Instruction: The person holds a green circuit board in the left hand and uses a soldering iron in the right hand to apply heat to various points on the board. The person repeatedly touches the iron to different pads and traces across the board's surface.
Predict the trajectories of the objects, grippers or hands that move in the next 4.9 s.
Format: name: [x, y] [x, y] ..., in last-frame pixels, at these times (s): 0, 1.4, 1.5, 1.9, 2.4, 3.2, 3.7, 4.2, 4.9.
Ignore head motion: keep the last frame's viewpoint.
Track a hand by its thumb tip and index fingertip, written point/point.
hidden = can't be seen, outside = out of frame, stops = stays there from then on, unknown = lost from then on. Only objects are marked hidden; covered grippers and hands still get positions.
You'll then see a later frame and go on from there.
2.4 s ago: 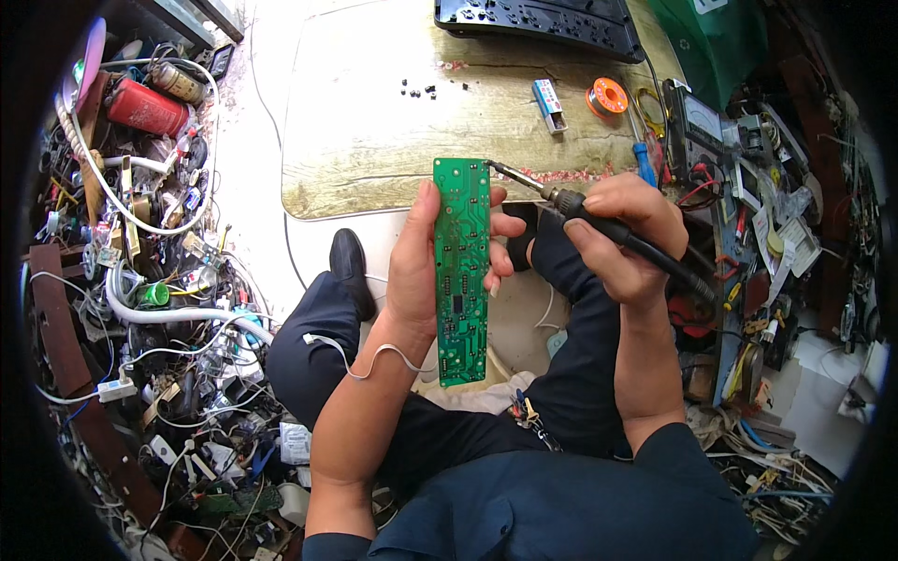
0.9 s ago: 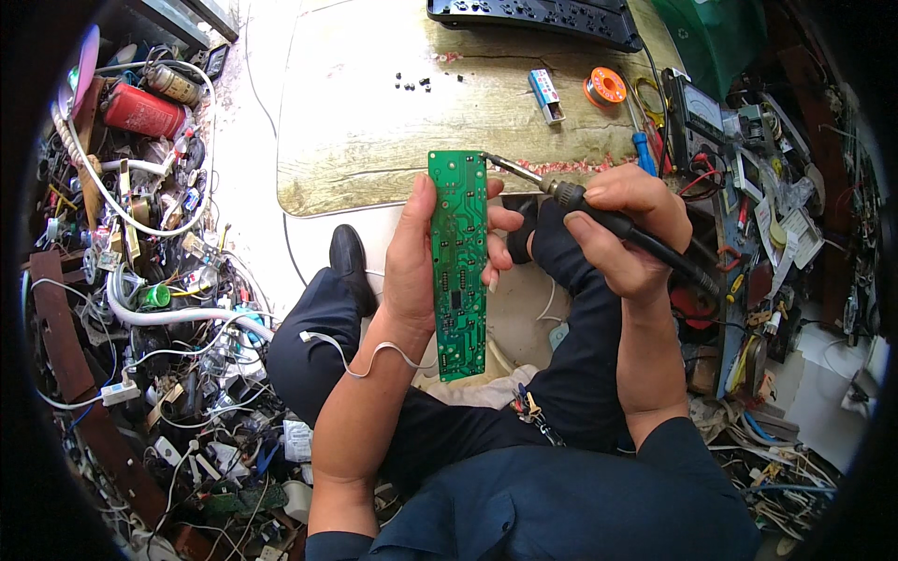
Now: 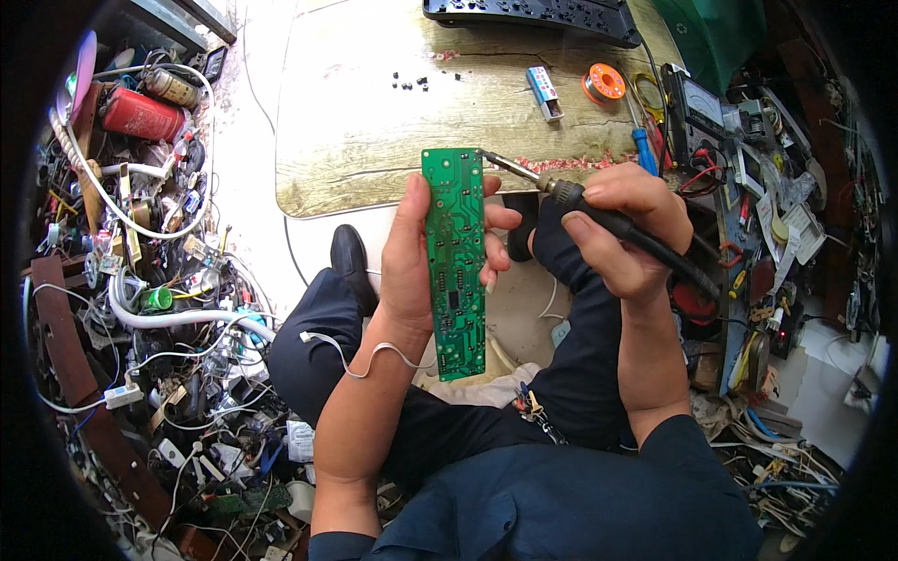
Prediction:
green circuit board: [456, 261] [421, 271] [425, 265] [417, 269] [420, 269] [421, 269] [421, 269] [421, 269] [400, 271]
black soldering iron: [600, 213] [588, 198] [586, 201] [579, 209] [559, 218] [555, 216] [555, 217] [542, 231] [550, 208]
left hand: [403, 172]/[492, 183] [411, 200]/[419, 209] [412, 198]/[426, 213] [356, 193]/[430, 195] [361, 194]/[438, 198] [366, 196]/[438, 202] [368, 196]/[438, 204] [383, 195]/[430, 210] [364, 203]/[409, 211]
right hand: [570, 219]/[596, 193] [557, 197]/[571, 178] [557, 195]/[571, 177] [552, 214]/[577, 188] [530, 227]/[551, 197] [526, 225]/[545, 196] [525, 224]/[545, 195] [507, 229]/[516, 210] [519, 209]/[534, 186]

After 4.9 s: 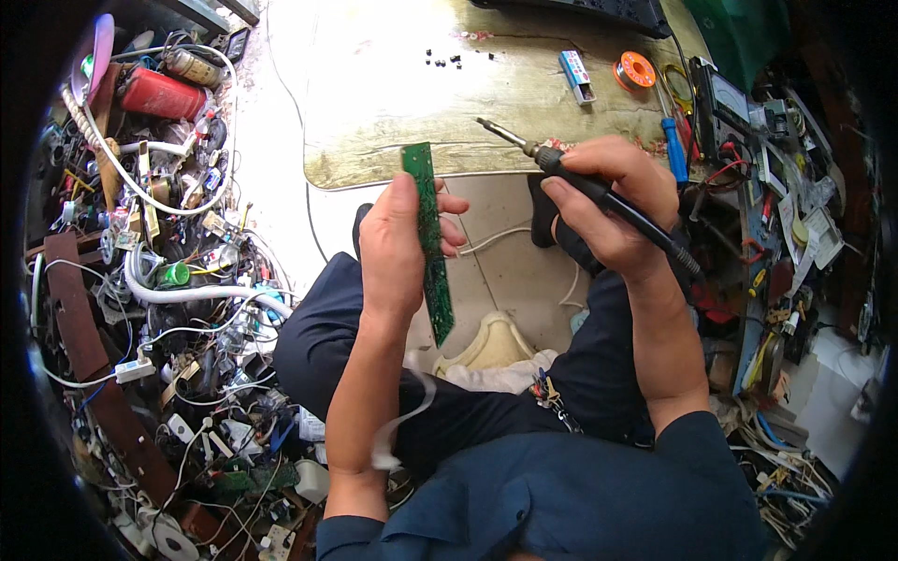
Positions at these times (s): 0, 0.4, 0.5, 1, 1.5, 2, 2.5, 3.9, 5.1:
black soldering iron: [586, 185] [570, 200] [568, 200] [561, 200] [556, 198] [558, 199] [569, 204] [553, 206] [554, 181]
left hand: [398, 173]/[441, 185] [363, 174]/[445, 182] [363, 174]/[446, 182] [369, 175]/[455, 185] [371, 175]/[456, 186] [373, 175]/[454, 187] [368, 173]/[449, 186] [372, 176]/[450, 188] [407, 181]/[430, 197]
right hand: [556, 185]/[572, 162] [542, 210]/[564, 178] [539, 211]/[560, 180] [529, 214]/[550, 178] [527, 213]/[546, 177] [529, 213]/[545, 179] [540, 214]/[556, 187] [526, 216]/[539, 185] [524, 185]/[537, 160]

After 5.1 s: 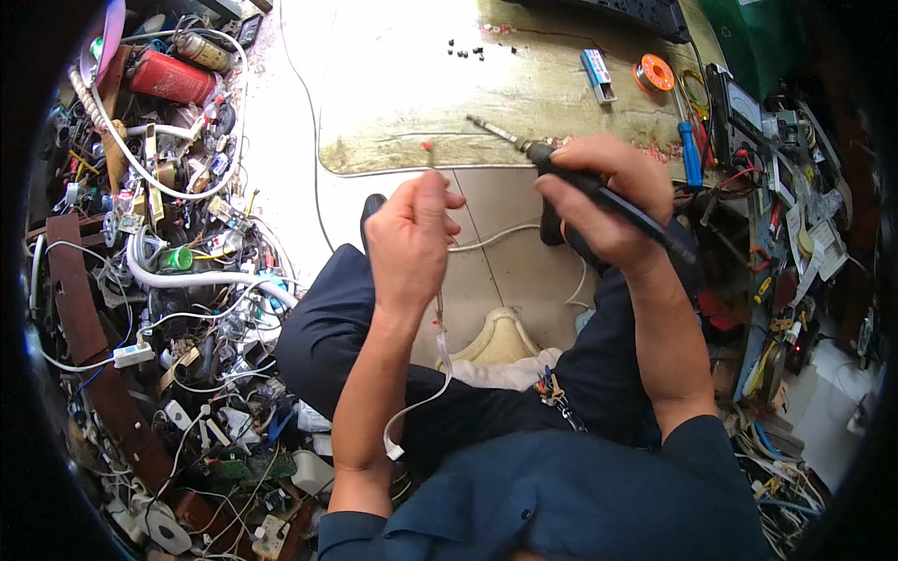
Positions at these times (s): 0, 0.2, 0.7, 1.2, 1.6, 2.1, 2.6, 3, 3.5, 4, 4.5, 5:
green circuit board: [438, 245] [434, 233] [475, 252] [468, 248] [438, 230] [350, 259] [450, 268] stops
black soldering iron: [578, 177] [628, 151] [684, 141] [670, 136] [678, 129] [671, 141] [613, 227] [589, 223] [576, 227] [573, 225] stops
left hand: [426, 170]/[446, 188] [395, 161]/[448, 177] [421, 170]/[515, 201] [408, 169]/[510, 196] [357, 163]/[480, 176] [224, 184]/[389, 160] [403, 194]/[474, 205] stops
right hand: [548, 179]/[562, 154] [604, 150]/[620, 128] [648, 120]/[657, 108] [641, 120]/[650, 109] [658, 124]/[668, 110] [640, 140]/[654, 122] [588, 232]/[611, 206] [559, 225]/[574, 199] [547, 231]/[558, 204] stops

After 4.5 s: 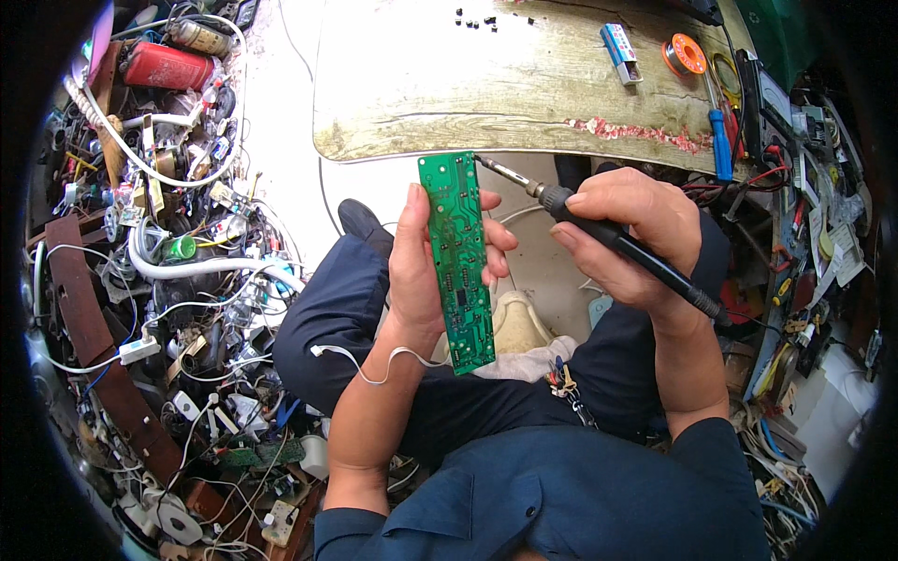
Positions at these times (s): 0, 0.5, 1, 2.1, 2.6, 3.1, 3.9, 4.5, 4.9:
right hand: [563, 230]/[578, 203] [563, 230]/[577, 202] [563, 230]/[578, 202] [570, 233]/[587, 202] [567, 237]/[583, 203] [565, 239]/[579, 203] [566, 234]/[580, 202] [565, 230]/[581, 202] [556, 220]/[566, 188]

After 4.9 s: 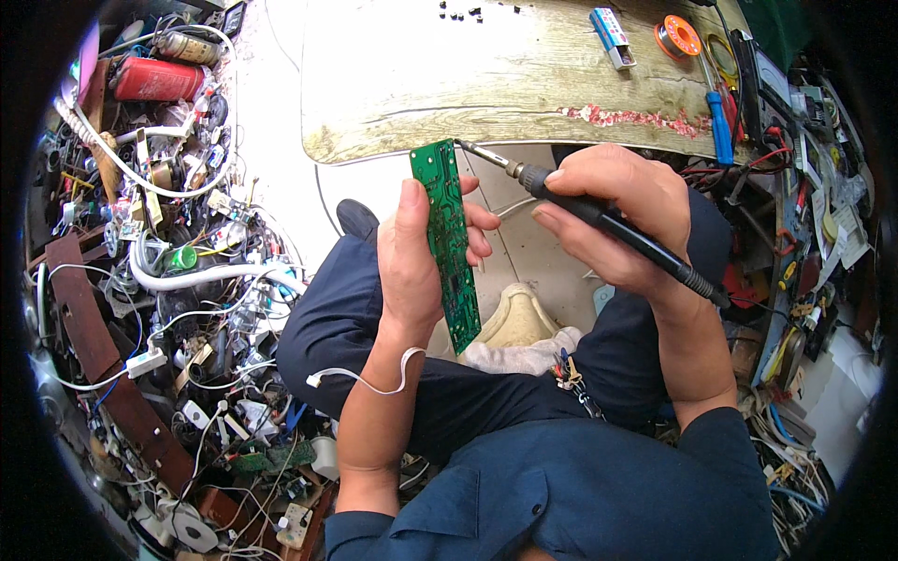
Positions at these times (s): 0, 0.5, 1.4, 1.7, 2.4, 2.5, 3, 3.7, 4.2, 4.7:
green circuit board: [449, 247] [432, 227] [435, 247] [422, 238] hidden hidden [447, 244] [486, 239] [491, 235] [493, 237]
black soldering iron: [584, 209] [614, 187] [594, 215] [620, 199] [657, 172] [663, 174] [686, 178] [654, 203] [644, 203] [641, 203]
left hand: [395, 181]/[467, 182] [385, 174]/[437, 170] [364, 186]/[454, 185] [330, 183]/[437, 173] unknown
right hand: [552, 213]/[560, 180] [579, 186]/[596, 160] [559, 230]/[582, 193] [580, 209]/[608, 172] [628, 170]/[646, 148] [633, 176]/[652, 152] [658, 177]/[673, 157] [625, 209]/[656, 182] [614, 212]/[644, 183] [608, 213]/[636, 181]

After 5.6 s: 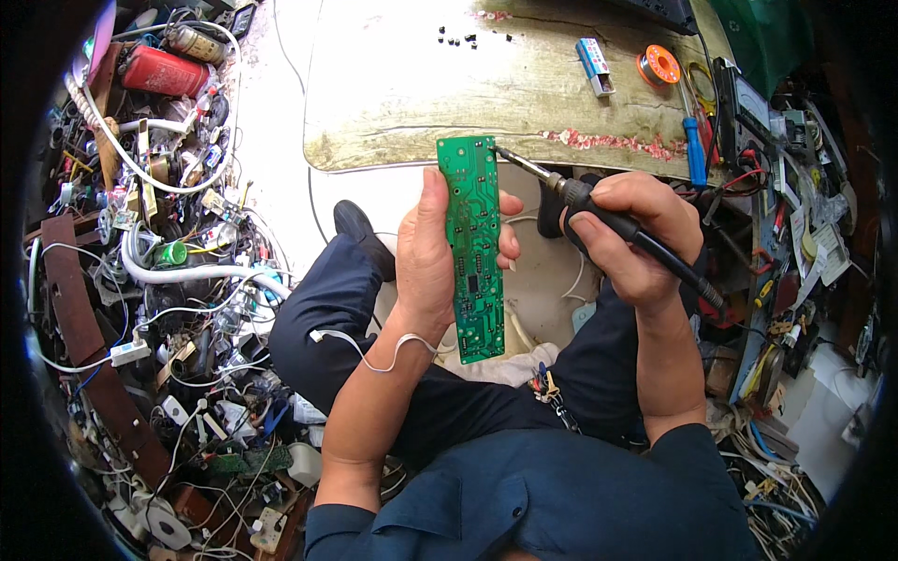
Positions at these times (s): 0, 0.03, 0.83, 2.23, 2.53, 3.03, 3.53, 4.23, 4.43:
left hand: [419, 171]/[488, 182] [419, 171]/[489, 182] [419, 171]/[499, 199] [413, 171]/[492, 177] [414, 168]/[491, 159] [416, 167]/[496, 177] [420, 156]/[498, 179] [424, 150]/[498, 179] [426, 149]/[498, 176]

